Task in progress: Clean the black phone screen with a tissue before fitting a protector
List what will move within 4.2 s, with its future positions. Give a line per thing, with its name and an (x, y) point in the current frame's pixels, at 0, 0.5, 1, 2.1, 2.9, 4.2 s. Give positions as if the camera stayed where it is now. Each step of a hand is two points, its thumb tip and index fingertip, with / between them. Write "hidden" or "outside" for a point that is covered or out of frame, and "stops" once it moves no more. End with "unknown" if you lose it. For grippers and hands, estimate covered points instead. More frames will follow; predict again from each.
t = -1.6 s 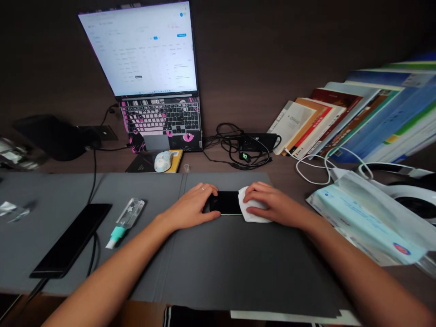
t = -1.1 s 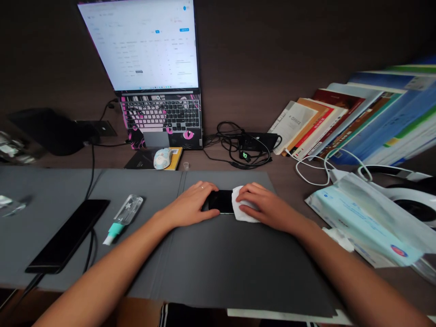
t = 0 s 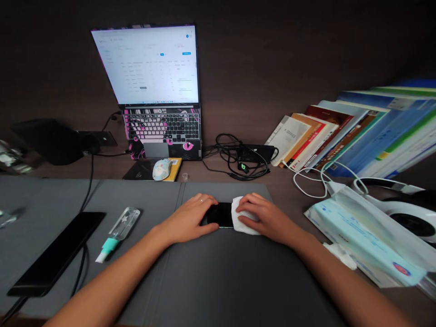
white tissue: (245, 215) (242, 220) (245, 216) (238, 220) (242, 216) (234, 217)
right hand: (239, 219)/(236, 216) (238, 221)/(234, 218) (240, 221)/(236, 218) (237, 224)/(232, 220) (238, 220)/(234, 217) (236, 227)/(226, 217)

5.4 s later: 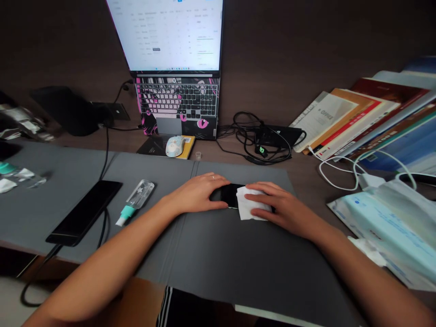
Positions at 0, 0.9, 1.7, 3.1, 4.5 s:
white tissue: (251, 203) (253, 203) (263, 200) (268, 198) (270, 199)
right hand: (253, 211)/(243, 199) (255, 210)/(244, 197) (262, 204)/(256, 199) (267, 199)/(264, 198) (268, 197)/(275, 204)

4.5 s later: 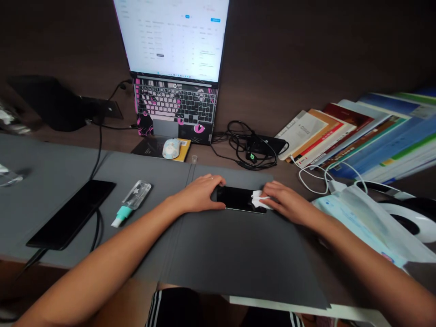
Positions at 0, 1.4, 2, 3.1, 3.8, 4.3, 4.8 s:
white tissue: (261, 200) (247, 198) (239, 202) (239, 199) (249, 202) (244, 195) (226, 192)
left hand: (223, 206)/(225, 188) (225, 207)/(233, 190) (227, 205)/(231, 184) (225, 204)/(229, 182) (225, 206)/(232, 187) (225, 205)/(231, 184) (225, 205)/(228, 174)
right hand: (259, 199)/(264, 205) (248, 207)/(241, 193) (238, 215)/(229, 199) (241, 205)/(236, 199) (246, 201)/(245, 205) (245, 207)/(238, 198) (227, 211)/(218, 200)

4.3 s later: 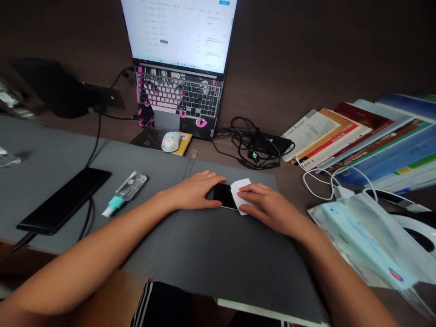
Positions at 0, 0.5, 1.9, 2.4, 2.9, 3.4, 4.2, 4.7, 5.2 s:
white tissue: (242, 194) (223, 190) (240, 195) (240, 195) (239, 192) stops
large black phone with cable attached: (67, 200) (67, 200) (67, 200) (78, 191) (72, 194) (73, 197) (74, 200) (74, 204) (78, 198)
left hand: (220, 203)/(229, 182) (221, 203)/(226, 171) (215, 199)/(220, 174) (89, 191)/(70, 176) (55, 192)/(55, 179) unknown
right hand: (241, 206)/(235, 197) (222, 210)/(214, 198) (241, 213)/(231, 199) (240, 210)/(231, 197) (242, 205)/(232, 194) stops

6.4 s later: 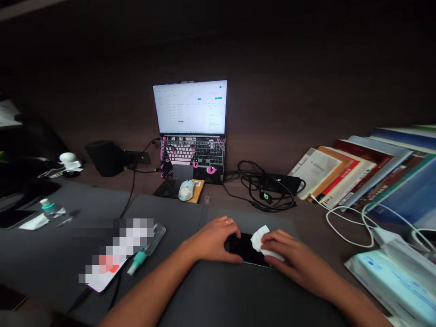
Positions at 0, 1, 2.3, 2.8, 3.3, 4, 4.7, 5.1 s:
white tissue: (264, 242) (237, 242) (235, 236) (232, 240) (231, 245) (237, 248) (249, 251) (279, 258)
left hand: (242, 264)/(240, 240) (246, 269)/(247, 232) (210, 205)/(207, 189) (232, 260)/(245, 229) (235, 262)/(247, 233) (228, 250)/(248, 235) (228, 245)/(247, 235) (226, 243)/(237, 240)
right hand: (264, 258)/(257, 253) (242, 251)/(231, 251) (239, 252)/(229, 247) (244, 252)/(231, 250) (242, 249)/(232, 251) (249, 256)/(239, 259) (259, 258)/(249, 265) (270, 259)/(275, 268)

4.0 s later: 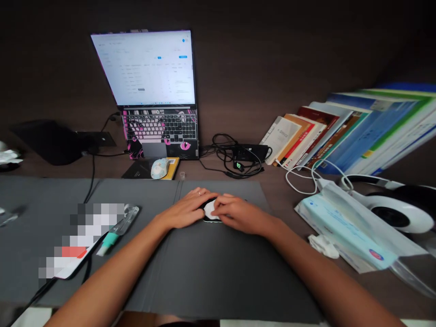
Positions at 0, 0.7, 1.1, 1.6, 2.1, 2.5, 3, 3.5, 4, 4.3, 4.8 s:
white tissue: (211, 210) (221, 210) (246, 211) (231, 203) (222, 200) (234, 216) (224, 204) (220, 205) (227, 205) (219, 204) (230, 207)
left hand: (203, 213)/(220, 198) (203, 209)/(220, 198) (201, 208)/(212, 203) (200, 203)/(215, 199) (211, 200)/(217, 194) (209, 202)/(217, 195) (211, 200)/(218, 196) (211, 201)/(218, 196) (208, 200)/(217, 195) (208, 200)/(218, 195) (201, 203)/(216, 195)
right hand: (221, 214)/(212, 218) (229, 214)/(221, 221) (239, 213)/(243, 219) (229, 210)/(224, 207) (223, 215)/(215, 203) (223, 215)/(227, 220) (222, 215)/(223, 215) (221, 219)/(219, 214) (223, 214)/(224, 215) (222, 216)/(220, 217) (224, 213)/(226, 217)

